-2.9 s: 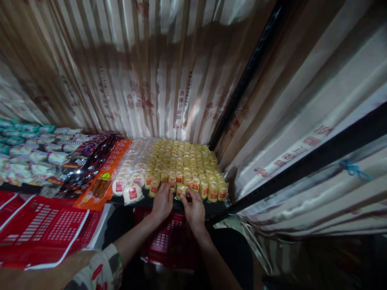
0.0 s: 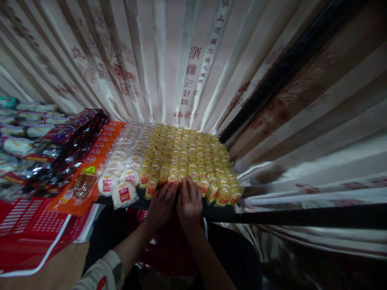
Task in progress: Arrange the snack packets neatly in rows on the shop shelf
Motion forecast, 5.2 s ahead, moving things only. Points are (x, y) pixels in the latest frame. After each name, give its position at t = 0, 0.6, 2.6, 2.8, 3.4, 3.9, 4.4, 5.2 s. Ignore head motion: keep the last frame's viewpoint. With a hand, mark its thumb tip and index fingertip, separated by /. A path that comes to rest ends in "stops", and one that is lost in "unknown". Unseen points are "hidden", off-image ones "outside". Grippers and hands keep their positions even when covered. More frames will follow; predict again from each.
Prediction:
small yellow snack packet with red label: hidden hidden hidden (172, 232) (178, 235) (178, 230) (173, 208) (198, 196)
left hand: (173, 200)/(177, 188) (171, 203)/(176, 194) (170, 227)/(169, 227) unknown
right hand: (183, 191)/(182, 179) (188, 207)/(182, 197) (174, 224)/(174, 224) (181, 225)/(177, 226) (188, 228)/(184, 224) (186, 227)/(180, 225) (177, 215)/(178, 206) (202, 210)/(202, 207)

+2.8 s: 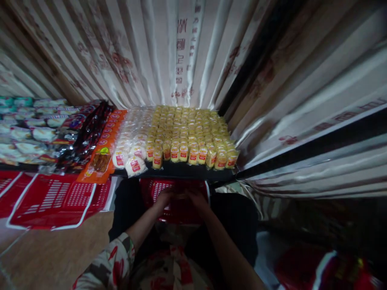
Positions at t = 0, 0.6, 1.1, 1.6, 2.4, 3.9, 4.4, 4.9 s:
small yellow snack packet with red label: (180, 195) (184, 189) (184, 186) (178, 171) (199, 161) (204, 157) stops
right hand: (187, 188)/(184, 191) (192, 184)/(188, 183) (190, 183)/(185, 184) (182, 176)/(182, 170) (203, 171)/(203, 170) (210, 173)/(208, 165) (207, 171)/(209, 157) (206, 168)/(211, 156)

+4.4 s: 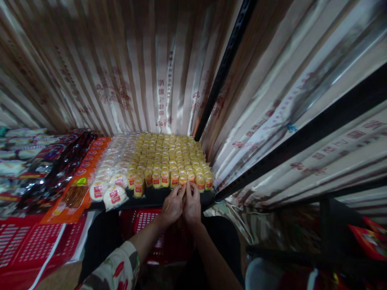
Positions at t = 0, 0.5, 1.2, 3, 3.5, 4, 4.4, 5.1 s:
small yellow snack packet with red label: hidden hidden hidden hidden hidden hidden (173, 223) (171, 214)
left hand: (183, 198)/(186, 185) (182, 197)/(186, 185) (180, 199)/(185, 188) (177, 222)/(176, 220) unknown

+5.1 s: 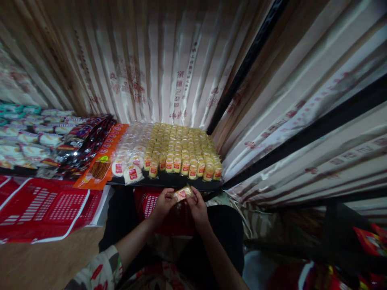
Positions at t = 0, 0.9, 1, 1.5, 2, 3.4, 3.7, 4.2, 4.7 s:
small yellow snack packet with red label: (183, 194) (185, 176) (186, 177) (195, 180) (203, 176) (201, 171) stops
left hand: (179, 198)/(174, 192) (184, 173)/(189, 165) (185, 174)/(191, 165) (196, 174)/(199, 168) (205, 173)/(208, 168) (191, 186)/(199, 179) stops
right hand: (188, 196)/(190, 188) (191, 186)/(189, 179) (192, 186)/(190, 179) (205, 185)/(204, 177) (206, 186)/(206, 176) (202, 184)/(204, 172) (209, 186)/(214, 175) (207, 185)/(210, 172) (208, 182)/(216, 172)

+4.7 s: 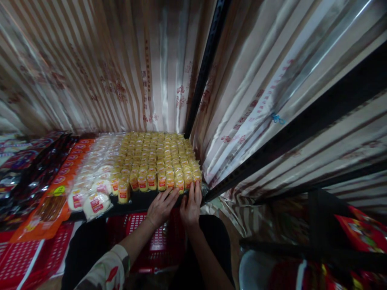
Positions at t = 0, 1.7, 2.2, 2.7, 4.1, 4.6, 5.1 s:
small yellow snack packet with red label: (165, 229) hidden hidden hidden (138, 230) (137, 200) (141, 193)

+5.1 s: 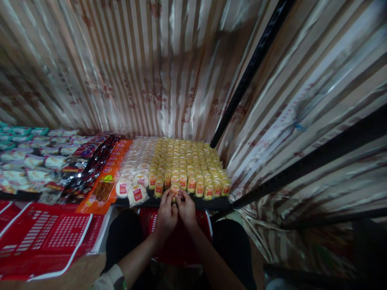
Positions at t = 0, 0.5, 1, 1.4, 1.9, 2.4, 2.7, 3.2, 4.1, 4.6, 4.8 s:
small yellow snack packet with red label: (175, 192) (170, 190) (178, 191) (183, 194) (186, 194) (185, 196) (186, 198) (186, 197) (182, 188) stops
left hand: (172, 205)/(175, 193) (167, 204)/(171, 192) (168, 203)/(170, 189) (171, 193)/(170, 182) (176, 192)/(172, 180) (176, 189)/(171, 179) (175, 188)/(170, 179) (176, 186)/(173, 179) (173, 194)/(175, 185) (174, 197)/(175, 187) (174, 199)/(176, 188)
right hand: (177, 195)/(176, 190) (173, 191)/(172, 187) (182, 194)/(183, 190) (186, 198)/(187, 194) (188, 199)/(189, 195) (188, 200)/(188, 196) (190, 202)/(190, 197) (190, 202)/(190, 197) (186, 191)/(186, 187) (188, 191)/(187, 191) (187, 192)/(186, 191)

